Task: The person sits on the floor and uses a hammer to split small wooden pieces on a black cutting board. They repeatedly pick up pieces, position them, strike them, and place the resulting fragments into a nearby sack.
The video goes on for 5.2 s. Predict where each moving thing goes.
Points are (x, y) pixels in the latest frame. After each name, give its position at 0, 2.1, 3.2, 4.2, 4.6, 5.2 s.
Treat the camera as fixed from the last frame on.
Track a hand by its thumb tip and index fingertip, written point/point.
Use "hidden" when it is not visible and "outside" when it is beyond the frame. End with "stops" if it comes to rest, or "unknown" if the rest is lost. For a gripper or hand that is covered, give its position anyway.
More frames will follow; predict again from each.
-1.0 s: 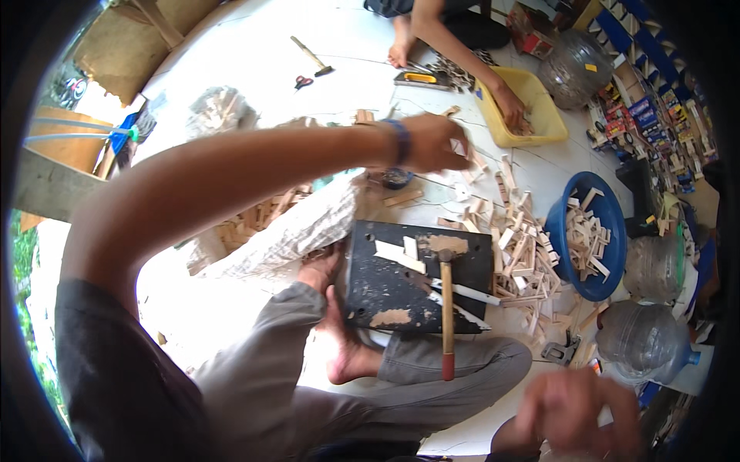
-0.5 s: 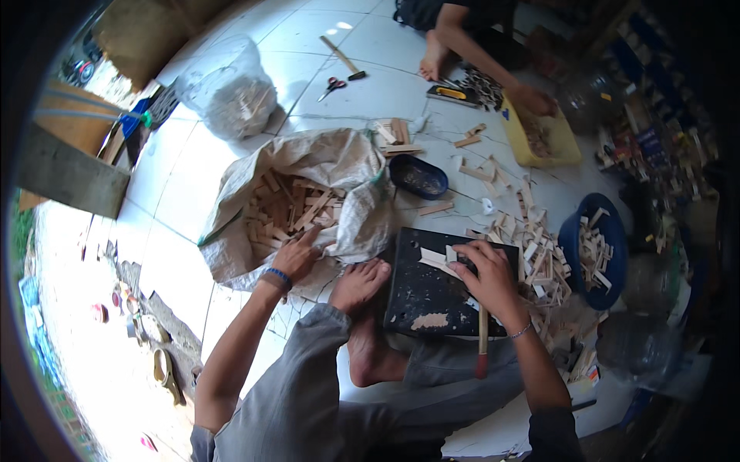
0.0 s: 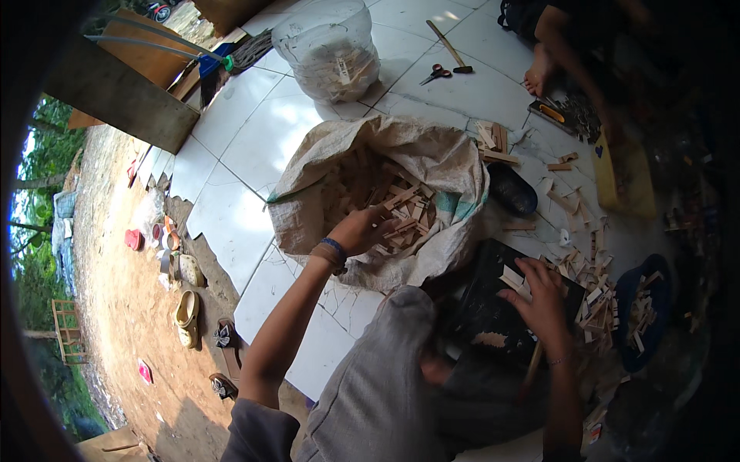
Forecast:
long brown wooden strip: hidden hidden hidden (513, 294) (525, 308) (504, 288)
short pale wooden slat: hidden (520, 292) hidden (550, 304) (539, 322) (543, 315)
left hand: (398, 233)/(397, 231) (519, 286)/(524, 272) (508, 236)/(511, 233) (520, 279)/(534, 255) (512, 316)/(530, 296) (512, 253)/(515, 247)
right hand: (503, 294)/(520, 262) (520, 312)/(532, 295) (493, 332)/(512, 306) (549, 313)/(555, 284) (542, 328)/(545, 311) (549, 321)/(549, 309)

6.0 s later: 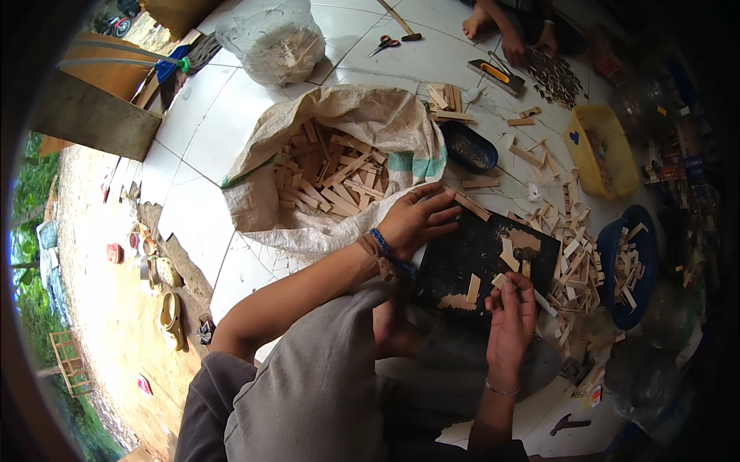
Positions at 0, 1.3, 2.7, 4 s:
long brown wooden strip: (468, 204) (457, 182) (457, 182) hidden
short pale wooden slat: (501, 281) (505, 280) (492, 295) (483, 294)
small thin wooden piece: hidden (475, 263) (466, 286) (464, 284)
left hand: (447, 188)/(446, 188) (471, 276)/(487, 257) (465, 289)/(488, 260) (454, 166)/(458, 163)
right hand: (510, 284)/(508, 273) (507, 281)/(508, 270) (486, 290)/(496, 279) (477, 292)/(488, 277)

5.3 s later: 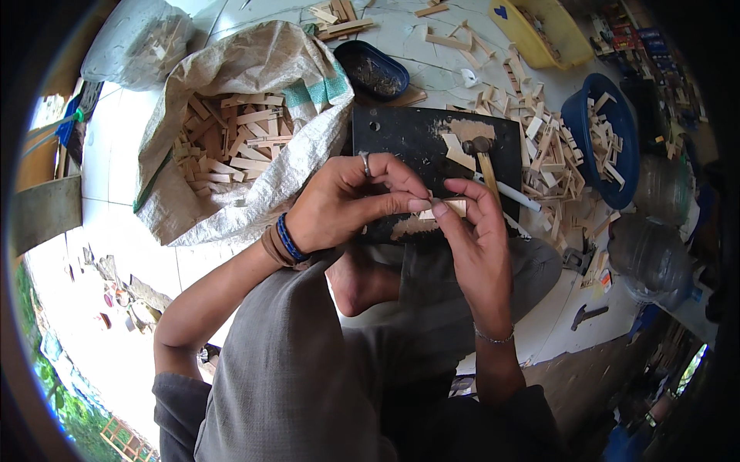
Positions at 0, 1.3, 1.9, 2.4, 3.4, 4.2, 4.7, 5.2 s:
wooden-handled hammer with red grip: (491, 191) (491, 191) (491, 191) (491, 191) (467, 202) (467, 199) (494, 253) (484, 250)
short pale wooden slat: (445, 209) (442, 206) (445, 205) (437, 207) (427, 202) (433, 205) stops
left hand: (414, 206)/(417, 197) (411, 200)/(419, 195) (394, 219)/(423, 209) (386, 222)/(410, 203) (393, 196)/(406, 173) (407, 208)/(423, 189) (414, 212)/(423, 185) (404, 207)/(420, 187)
right hand: (438, 207)/(448, 184) (435, 201)/(447, 180) (435, 202)/(444, 180) (486, 198)/(515, 171) (448, 198)/(442, 203) (456, 201)/(451, 198) (492, 276)/(497, 234) (495, 276)/(496, 238)

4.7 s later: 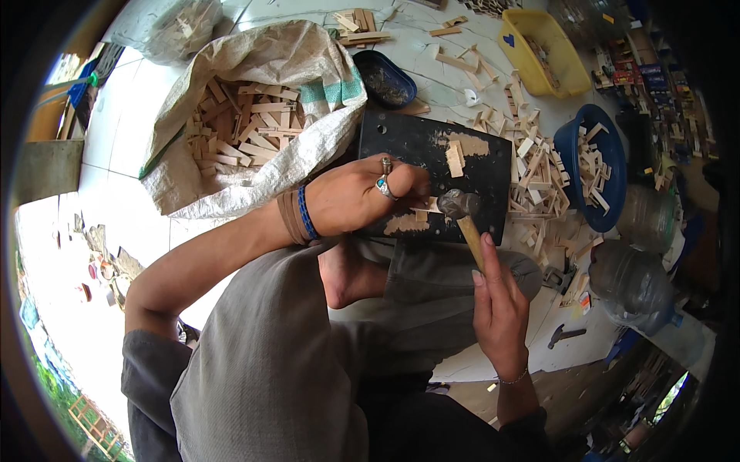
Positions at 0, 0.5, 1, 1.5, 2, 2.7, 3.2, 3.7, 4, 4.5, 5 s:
wooden-handled hammer with red grip: (479, 254) (469, 251) (499, 253) (486, 214) (477, 208) (477, 209) (480, 207) (479, 208) (481, 208) (472, 213) (455, 200)
short pale wooden slat: (428, 204) (432, 204) (435, 204) (439, 208) (442, 209) (447, 208) (446, 209) (446, 207) (447, 207) (437, 208) (422, 205)
left hand: (411, 204)/(422, 182) (403, 200)/(419, 184) (407, 199)/(414, 182) (419, 211)/(420, 190) (422, 231)/(439, 183) (426, 223)/(434, 194) (424, 220)/(430, 196) (422, 218)/(427, 198) (424, 218)/(429, 198) (418, 234)/(429, 201) (404, 211)/(415, 196)
right hand: (476, 274)/(484, 233) (478, 275)/(482, 237) (484, 273)/(493, 236) (466, 212)/(465, 212) (455, 201)/(454, 212) (462, 200)/(456, 214) (462, 197)/(455, 210) (460, 197)/(454, 210) (459, 197)/(454, 209) (453, 200)/(451, 214) (432, 194)/(435, 207)

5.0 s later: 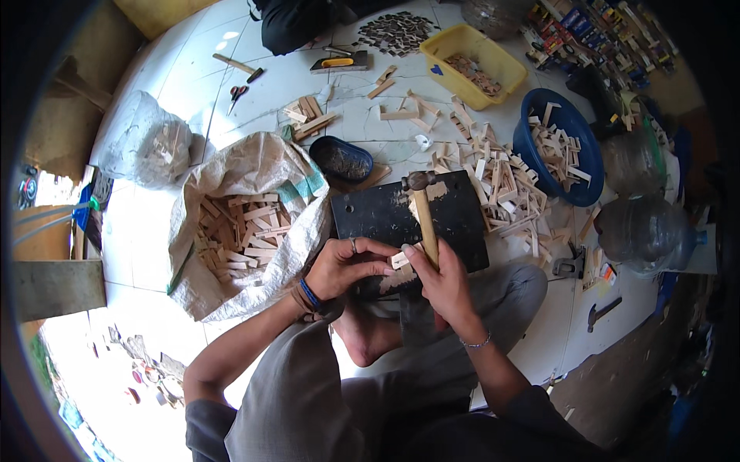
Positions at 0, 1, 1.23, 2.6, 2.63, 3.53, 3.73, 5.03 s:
wooden-handled hammer with red grip: (430, 245) (417, 231) (413, 227) (430, 267) (432, 268) (470, 254) stops
short pale wooden slat: (402, 260) hidden hidden (406, 279) (407, 278) (443, 260) stops
small tan wooden slat: hidden hidden hidden (401, 256) (402, 256) (428, 241) stops
small thin wooden piece: hidden hidden hidden (392, 258) (394, 258) (421, 261) (426, 264) (418, 265)
left hand: (387, 271)/(393, 255) (387, 268)/(394, 259) (385, 271)/(393, 263) (378, 256)/(385, 244) (379, 256)/(386, 244) (423, 272)/(431, 234) (427, 276)/(434, 237) (428, 276)/(434, 241)
right hand: (406, 248)/(416, 257) (397, 235)/(399, 237) (395, 237)/(394, 243) (417, 268)/(414, 270) (420, 266)/(416, 269) (455, 249)/(449, 249) stops

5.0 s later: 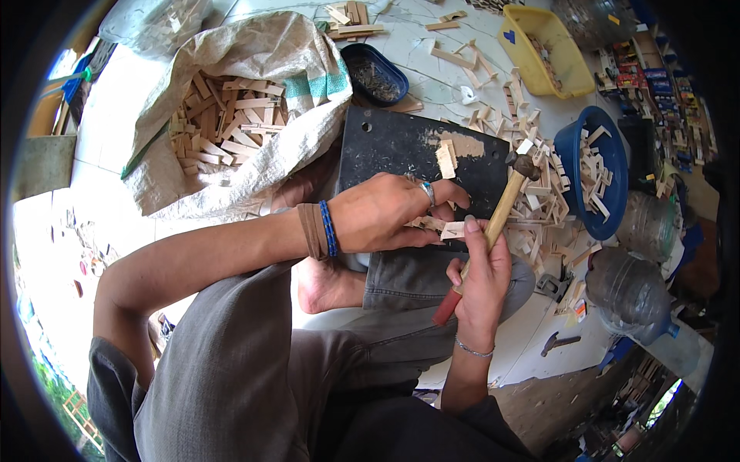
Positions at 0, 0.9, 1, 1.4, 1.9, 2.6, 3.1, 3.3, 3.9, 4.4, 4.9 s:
wooden-handled hammer with red grip: (491, 233) (490, 236) (490, 236) (489, 237) (488, 237) (493, 237) (483, 234) (480, 232) (482, 229) (481, 277) (475, 279)
left hand: (434, 241)/(459, 203) (433, 242)/(457, 203) (433, 242)/(458, 203) (434, 240)/(455, 204) (433, 242)/(457, 203) (438, 250)/(454, 212) (431, 237)/(443, 232) (431, 233)/(442, 229) stops
right hand: (475, 221)/(469, 225) (478, 219)/(469, 225) (478, 218)/(468, 225) (480, 220)/(468, 226) (479, 218)/(467, 227) (475, 219)/(468, 227) (465, 216)/(460, 226) (461, 215)/(458, 223) (472, 221)/(464, 215) (477, 294)/(489, 256) (476, 301)/(478, 268)

